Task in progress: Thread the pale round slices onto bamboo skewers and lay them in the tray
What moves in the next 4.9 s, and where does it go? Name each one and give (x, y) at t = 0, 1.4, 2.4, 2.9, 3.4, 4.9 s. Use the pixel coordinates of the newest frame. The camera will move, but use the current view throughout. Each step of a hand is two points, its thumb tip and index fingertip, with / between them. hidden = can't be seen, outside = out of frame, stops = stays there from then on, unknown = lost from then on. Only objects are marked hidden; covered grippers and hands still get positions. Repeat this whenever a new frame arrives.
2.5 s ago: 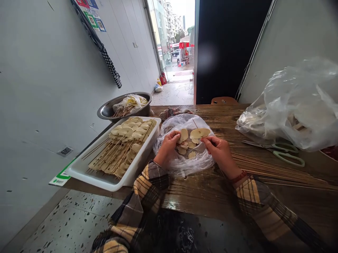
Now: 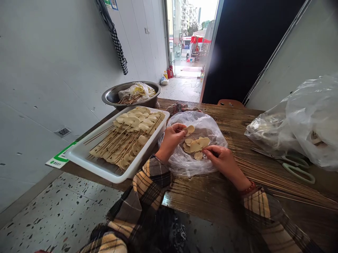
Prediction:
bamboo skewer with pale slices: (199, 145) (199, 144) (199, 142) (198, 142) (196, 140) (208, 135)
pale round slice: (190, 129) (192, 130) (197, 132) (193, 132) (192, 131) (206, 128)
left hand: (190, 131)/(188, 130) (191, 132)/(191, 128) (196, 135)/(194, 135) (197, 134)/(196, 135) (194, 131)/(194, 134) (196, 147)/(195, 144)
right hand: (204, 151)/(202, 153) (204, 151)/(201, 153) (204, 149)/(202, 153) (202, 150)/(200, 151) (203, 149)/(200, 151) (211, 141)/(208, 144)

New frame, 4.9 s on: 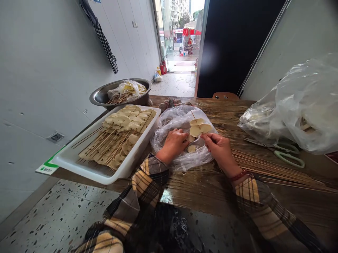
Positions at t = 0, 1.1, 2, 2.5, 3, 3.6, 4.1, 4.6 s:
bamboo skewer with pale slices: (200, 130) (200, 130) (196, 135) (191, 141) stops
pale round slice: (197, 122) (197, 122) (191, 127) (186, 134) stops
right hand: (203, 136)/(200, 139) (202, 135)/(200, 139) (200, 141)/(198, 143) (196, 146)/(194, 148) stops

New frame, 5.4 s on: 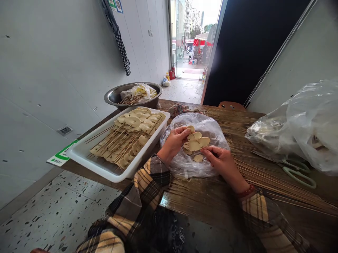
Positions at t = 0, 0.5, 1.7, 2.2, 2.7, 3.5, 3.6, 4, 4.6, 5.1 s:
bamboo skewer with pale slices: (199, 145) (196, 142) (218, 132) (213, 133) (213, 134) (200, 145) (198, 148) stops
pale round slice: (195, 136) (192, 135) (218, 124) (212, 126) (211, 127) (197, 138) (195, 140) stops
pale round slice: (190, 130) (187, 128) (215, 117) (210, 120) (209, 121) (192, 134) (189, 136) stops
left hand: (192, 129)/(192, 131) (191, 128)/(189, 130) (201, 137)/(202, 136) (203, 150)/(207, 149) (203, 146)/(201, 147) (180, 125)/(178, 125) (179, 124)/(178, 124) (178, 124)/(177, 123) (182, 125)/(180, 125) (179, 126)/(179, 126)
right hand: (203, 150)/(201, 154) (202, 151)/(200, 152) (220, 140)/(215, 140) (216, 141)/(212, 142) (215, 141)/(211, 142) (205, 152)/(203, 153) (204, 153)/(201, 155) stops

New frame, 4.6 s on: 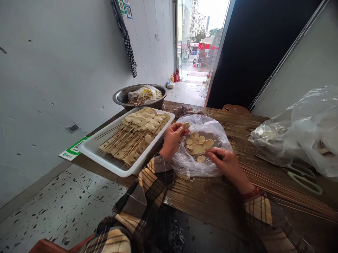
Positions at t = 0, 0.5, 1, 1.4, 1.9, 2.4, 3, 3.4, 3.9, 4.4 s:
bamboo skewer with pale slices: (202, 148) (202, 148) (202, 148) (201, 148) (202, 147) (202, 146) (200, 147) (200, 147) (213, 135) (212, 136)
pale round slice: (199, 141) (199, 141) (199, 141) (199, 141) (200, 140) (200, 139) (198, 140) (198, 140) (211, 129) (211, 129)
pale round slice: (194, 136) (193, 137) (194, 137) (194, 136) (195, 135) (196, 134) (194, 136) (194, 135) (209, 123) (209, 123)
pale round slice: (186, 126) (185, 126) (187, 127) (187, 127) (190, 128) (192, 130) (191, 131) (191, 130) (206, 118) (206, 118)
left hand: (187, 125)/(185, 126) (184, 126)/(184, 127) (186, 127)/(185, 127) (187, 126)/(185, 126) (191, 129)/(187, 129) (191, 126)/(193, 130) (192, 128)/(192, 132) (195, 130)/(193, 131) (197, 140)/(195, 141) (196, 140)/(195, 142)
right hand: (208, 153)/(205, 155) (207, 154)/(204, 155) (207, 154)/(204, 155) (206, 153)/(204, 156) (206, 152)/(205, 157) (206, 151)/(205, 155) (204, 154)/(203, 156) (205, 153)/(203, 155) (218, 144)/(214, 145) (217, 144)/(213, 147)

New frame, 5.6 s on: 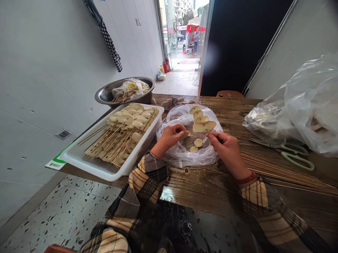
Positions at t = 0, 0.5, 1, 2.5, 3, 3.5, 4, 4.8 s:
bamboo skewer with pale slices: (203, 127) (201, 129) (201, 129) (200, 130) (197, 133) (195, 143) stops
pale round slice: (201, 120) (198, 122) (198, 122) (197, 122) (194, 126) (191, 136) stops
pale round slice: (198, 115) (195, 117) (195, 117) (194, 117) (189, 121) (186, 132) stops
pale round slice: (195, 110) (191, 112) (191, 112) (191, 113) (185, 116) (182, 128) stops
left hand: (186, 133)/(186, 135) (184, 127)/(182, 126) (180, 133)/(183, 134) (181, 135)/(184, 134) (177, 123)/(176, 122) (173, 120)/(171, 120) stops
right hand: (209, 135)/(206, 137) (207, 138)/(204, 139) (207, 138)/(203, 139) (206, 138)/(203, 139) (205, 141)/(202, 142) (203, 149)/(201, 150) stops

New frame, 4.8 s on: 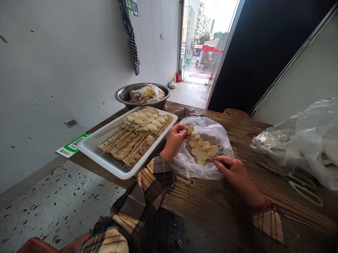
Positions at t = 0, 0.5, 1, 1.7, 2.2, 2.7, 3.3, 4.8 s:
pale round slice: (199, 142) (199, 142) (199, 141) (198, 140) (198, 140) (197, 141) (201, 136) (204, 137)
pale round slice: (195, 138) (195, 138) (195, 136) (195, 136) (195, 136) (193, 137) (198, 131) (200, 131)
pale round slice: (190, 129) (189, 129) (191, 130) (191, 130) (191, 130) (191, 132) (196, 126) (198, 125)
left hand: (190, 130)/(187, 130) (189, 130)/(186, 130) (191, 131)/(188, 130) (192, 133)/(190, 129) (191, 129)/(191, 130) (193, 131)/(191, 134) (201, 135)/(204, 138) (208, 142)/(210, 142)

